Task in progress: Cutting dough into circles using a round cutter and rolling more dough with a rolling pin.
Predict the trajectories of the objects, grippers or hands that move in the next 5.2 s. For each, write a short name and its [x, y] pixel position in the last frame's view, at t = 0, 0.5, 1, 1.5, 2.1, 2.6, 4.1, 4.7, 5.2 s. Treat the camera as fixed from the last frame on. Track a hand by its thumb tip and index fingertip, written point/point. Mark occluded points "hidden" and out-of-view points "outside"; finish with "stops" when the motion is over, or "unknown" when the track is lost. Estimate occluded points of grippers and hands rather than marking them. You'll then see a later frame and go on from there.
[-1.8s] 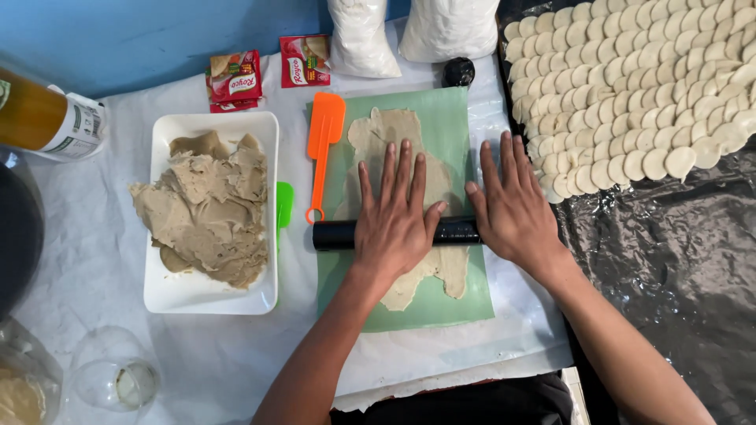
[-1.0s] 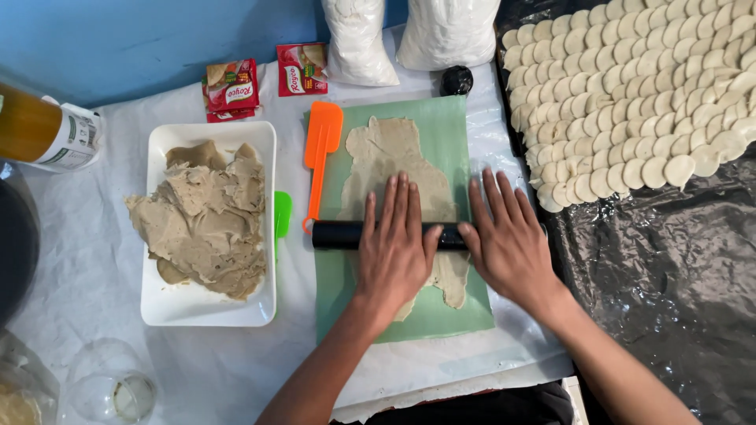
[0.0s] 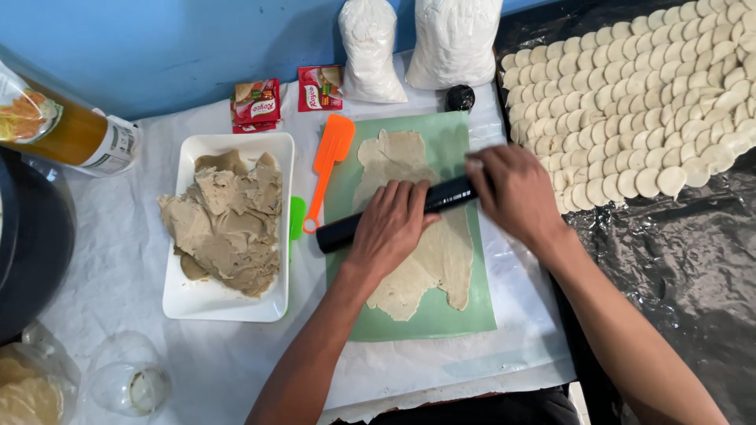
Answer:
black rolling pin: [419, 204] [419, 217] [415, 182] [430, 292] [424, 286] [422, 280] [429, 292] [430, 306] [433, 305]
left hand: [440, 217]/[423, 185] [441, 212]/[412, 172] [433, 199]/[413, 167] [445, 308]/[434, 270] [435, 276]/[410, 232] [425, 266]/[392, 225] [411, 314]/[391, 271] [410, 332]/[397, 294] [413, 335]/[396, 298]
right hand: [472, 165]/[475, 159] [462, 199]/[474, 154] [461, 106]/[480, 107] [481, 256]/[483, 233] [447, 242]/[453, 192] [455, 236]/[476, 186] [479, 297]/[500, 252] [506, 343]/[527, 320] [498, 325]/[506, 301]

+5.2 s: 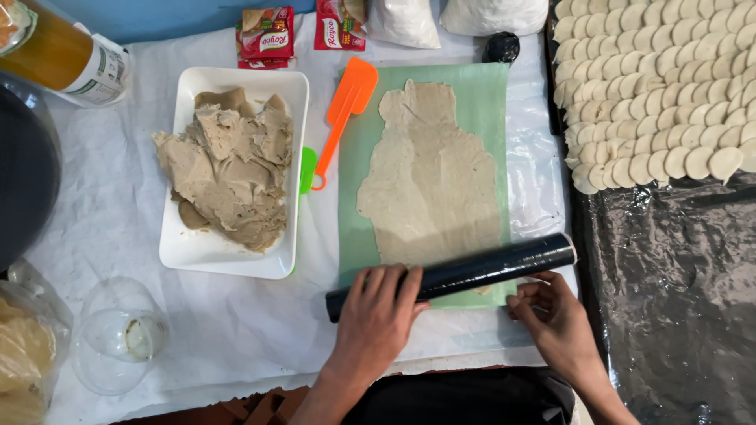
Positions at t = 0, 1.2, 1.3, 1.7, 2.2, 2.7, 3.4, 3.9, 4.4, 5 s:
black rolling pin: [451, 277] [438, 184] [435, 179] [446, 245] [436, 239] [361, 167] [329, 124] stops
green plastic mat: [425, 184] [425, 184] [425, 184] [425, 184] [433, 194] [474, 220] stops
flat rolled dough sheet: [430, 189] [430, 189] [430, 189] [430, 189] [437, 196] [475, 223] stops
small black round cutter: [502, 48] [502, 48] [502, 48] [502, 48] [502, 48] [502, 48] [502, 48] [498, 40] [446, 148] [436, 144]
left hand: [429, 307]/[415, 267] [415, 154]/[381, 108] [409, 153]/[376, 106] [428, 278]/[404, 236] [415, 277]/[400, 245] [370, 205]/[342, 186] [391, 163]/[374, 140] [372, 154]/[364, 111] [374, 156]/[369, 114] [375, 158]/[370, 117]
right hand: [514, 303]/[524, 278] [445, 139]/[458, 90] [441, 137]/[457, 87] [477, 291]/[489, 240] [520, 282]/[521, 259] [569, 299]/[576, 279] [546, 231]/[571, 223] [477, 51]/[517, 30] [437, 162]/[468, 142] [419, 161]/[440, 132]

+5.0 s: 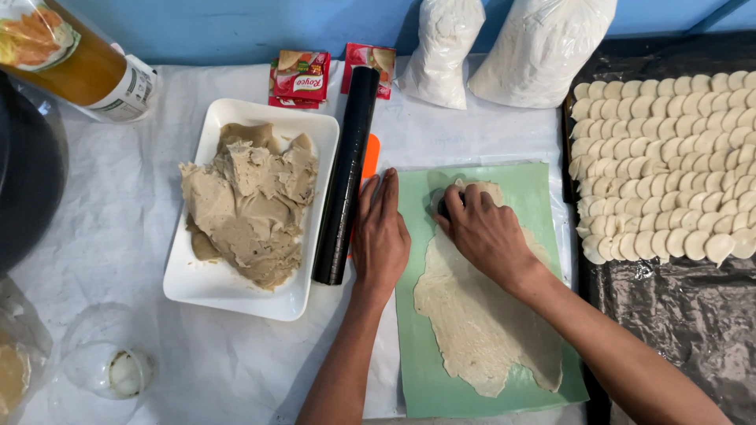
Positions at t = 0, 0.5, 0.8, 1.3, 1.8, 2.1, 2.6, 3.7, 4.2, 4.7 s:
small black round cutter: [451, 204] [496, 189] [485, 206] [482, 199] [516, 204] [458, 235] [452, 229] [482, 228] [462, 267] [446, 263]
right hand: [433, 218]/[455, 193] [479, 198]/[504, 180] [475, 222]/[499, 191] [462, 211]/[491, 198] [512, 202]/[533, 189] [447, 251]/[467, 221] [434, 240]/[465, 231] [465, 236]/[499, 232] [453, 274]/[479, 253] [433, 271]/[459, 259]

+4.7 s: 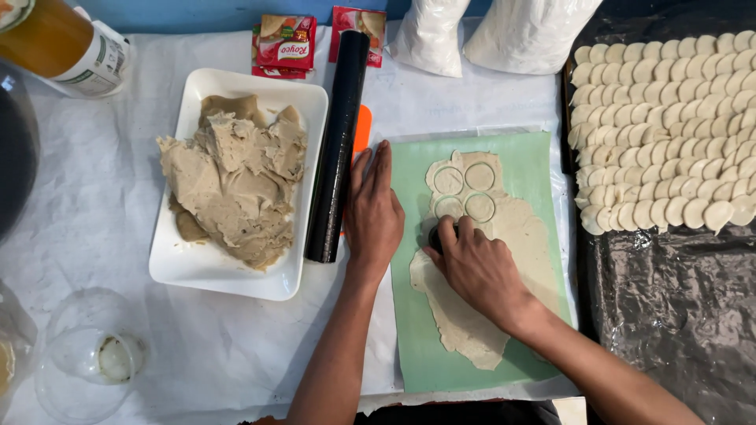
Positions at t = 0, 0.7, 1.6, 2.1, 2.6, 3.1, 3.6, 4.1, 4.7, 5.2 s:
small black round cutter: [442, 237] [478, 236] [509, 225] [507, 232] [504, 225] [480, 269] [431, 271] [432, 272] [470, 271] [467, 267]
right hand: [429, 246]/[455, 233] [463, 249]/[490, 224] [495, 237]/[521, 229] [488, 240]/[520, 228] [496, 235]/[528, 230] [469, 281]/[495, 255] [421, 282]/[449, 264] [420, 281]/[448, 254] [458, 286]/[478, 259] [454, 276]/[483, 254]

